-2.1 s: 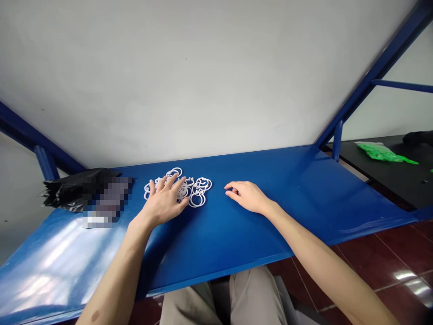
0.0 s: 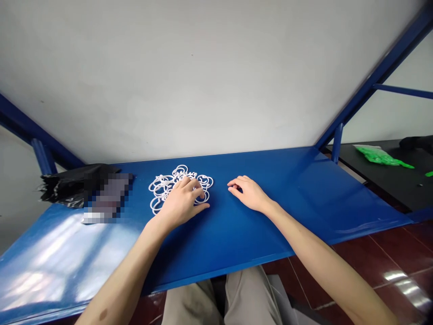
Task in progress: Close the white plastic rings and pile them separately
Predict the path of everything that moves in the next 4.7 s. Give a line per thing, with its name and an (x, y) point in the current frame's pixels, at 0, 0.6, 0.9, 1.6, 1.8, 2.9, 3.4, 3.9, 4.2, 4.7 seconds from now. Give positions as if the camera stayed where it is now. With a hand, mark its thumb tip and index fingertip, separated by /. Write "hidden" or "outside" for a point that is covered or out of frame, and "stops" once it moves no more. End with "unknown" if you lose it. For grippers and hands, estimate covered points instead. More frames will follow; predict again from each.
white plastic ring: hidden (218, 192) (219, 193) (220, 193) (232, 185) (260, 173) stops
white plastic ring: hidden hidden hidden hidden hidden (219, 193) (220, 195) (220, 199) (233, 183) (261, 171)
left hand: (207, 202)/(203, 198) (221, 203)/(219, 202) (216, 188)/(215, 186) (215, 190)/(218, 188) (204, 185)/(208, 181) (213, 190)/(213, 180) (217, 194)/(218, 194) (214, 197)/(219, 203) (203, 188)/(210, 179) (206, 190)/(204, 192)
right hand: (230, 187)/(228, 187) (223, 189)/(221, 187) (224, 191)/(222, 188) (223, 191)/(220, 193) (232, 180)/(229, 181) (222, 194)/(221, 194) (223, 192)/(219, 199) (220, 199)/(221, 210) (233, 178)/(228, 177) (256, 165)/(255, 163)

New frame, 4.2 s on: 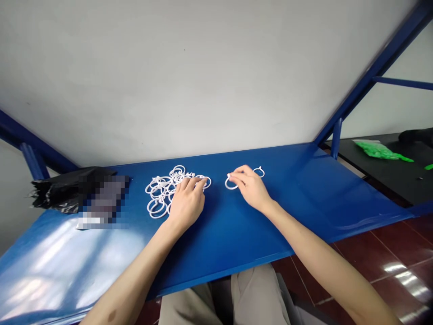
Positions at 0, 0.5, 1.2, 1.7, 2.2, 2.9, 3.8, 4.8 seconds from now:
white plastic ring: (231, 182) (260, 170) (265, 177) stops
white plastic ring: hidden hidden (216, 193) (218, 196) (220, 192) hidden (253, 174) (253, 174)
white plastic ring: hidden hidden hidden hidden hidden (210, 192) (224, 183) (215, 200)
left hand: (201, 188)/(208, 179) (204, 190)/(203, 192) (213, 191)/(215, 190) (216, 195)/(218, 195) (216, 196)/(218, 194) (207, 195)/(209, 195) (210, 191)/(210, 186) (212, 197)/(215, 201)
right hand: (231, 177)/(226, 176) (255, 164)/(254, 161) (221, 194)/(223, 201) (220, 195)/(219, 200) (221, 194)/(216, 198) (239, 175)/(237, 172) (226, 186)/(221, 175) (220, 200)/(216, 203)

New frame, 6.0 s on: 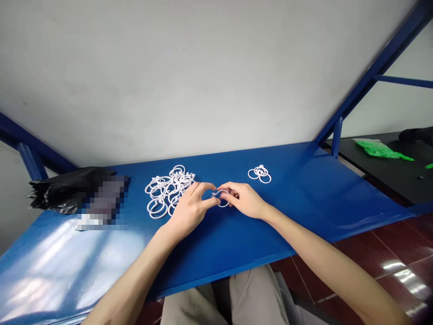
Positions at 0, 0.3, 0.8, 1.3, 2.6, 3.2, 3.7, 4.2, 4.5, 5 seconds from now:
white plastic ring: (222, 199) (222, 192) (219, 198) (224, 192) (257, 172) (257, 172) (257, 172) (257, 172) (257, 172) hidden
white plastic ring: hidden hidden hidden hidden (210, 187) (220, 195) (220, 192) (217, 202) (223, 192) (261, 167)
left hand: (207, 197)/(218, 202) (213, 194)/(213, 192) (215, 193)/(216, 196) (209, 190)/(210, 183) (213, 195)/(211, 195) (214, 198)/(214, 190) (212, 192)/(212, 191) (210, 196)/(213, 201) (216, 196)/(218, 191) (209, 204)/(205, 189)
right hand: (221, 194)/(217, 192) (223, 187)/(223, 185) (220, 195)/(219, 194) (224, 186)/(219, 188) (220, 188)/(219, 188) (219, 193)/(219, 193) (221, 188)/(222, 188) (218, 199)/(220, 204) (222, 187)/(220, 190) (266, 164)/(264, 164)

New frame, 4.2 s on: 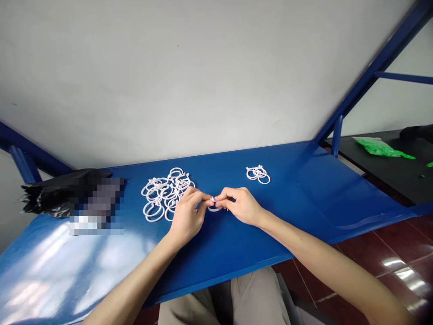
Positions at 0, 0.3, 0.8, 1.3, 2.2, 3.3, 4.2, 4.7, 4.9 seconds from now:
white plastic ring: (214, 204) (220, 194) (260, 167) (259, 167) stops
white plastic ring: hidden hidden (196, 203) (208, 203) (215, 197) (253, 169) (249, 171) stops
left hand: (208, 198)/(210, 203) (214, 198)/(216, 193) (207, 206)/(203, 190) (212, 207)/(215, 193) (213, 194)/(213, 198) (188, 190)/(191, 186) (216, 203)/(216, 199) (209, 194)/(207, 185) (209, 192)/(210, 191)
right hand: (216, 201)/(218, 206) (220, 188)/(218, 192) (265, 164)/(263, 164) (249, 163)/(247, 162) (218, 194)/(214, 193) (254, 164)/(252, 161) (220, 198)/(211, 189) (218, 194)/(216, 188) (217, 196)/(216, 191)

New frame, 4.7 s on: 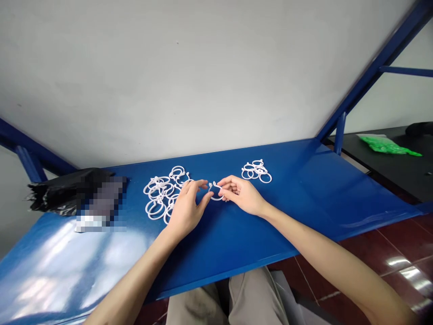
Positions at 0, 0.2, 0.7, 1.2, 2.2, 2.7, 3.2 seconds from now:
white plastic ring: (216, 191) (215, 193) (214, 199) (250, 170) stops
white plastic ring: hidden hidden hidden hidden (212, 209) (218, 189) (218, 195)
left hand: (211, 192)/(208, 183) (211, 190)/(211, 189) (209, 194)/(213, 197) (189, 198)/(199, 188) (212, 197)/(212, 194) (213, 195)/(212, 197) (210, 190)/(211, 198)
right hand: (219, 192)/(218, 186) (219, 194)/(217, 189) (217, 199)/(213, 201) (251, 169)/(246, 169) (214, 204)/(213, 193) (223, 189)/(217, 178) (218, 192)/(221, 189)

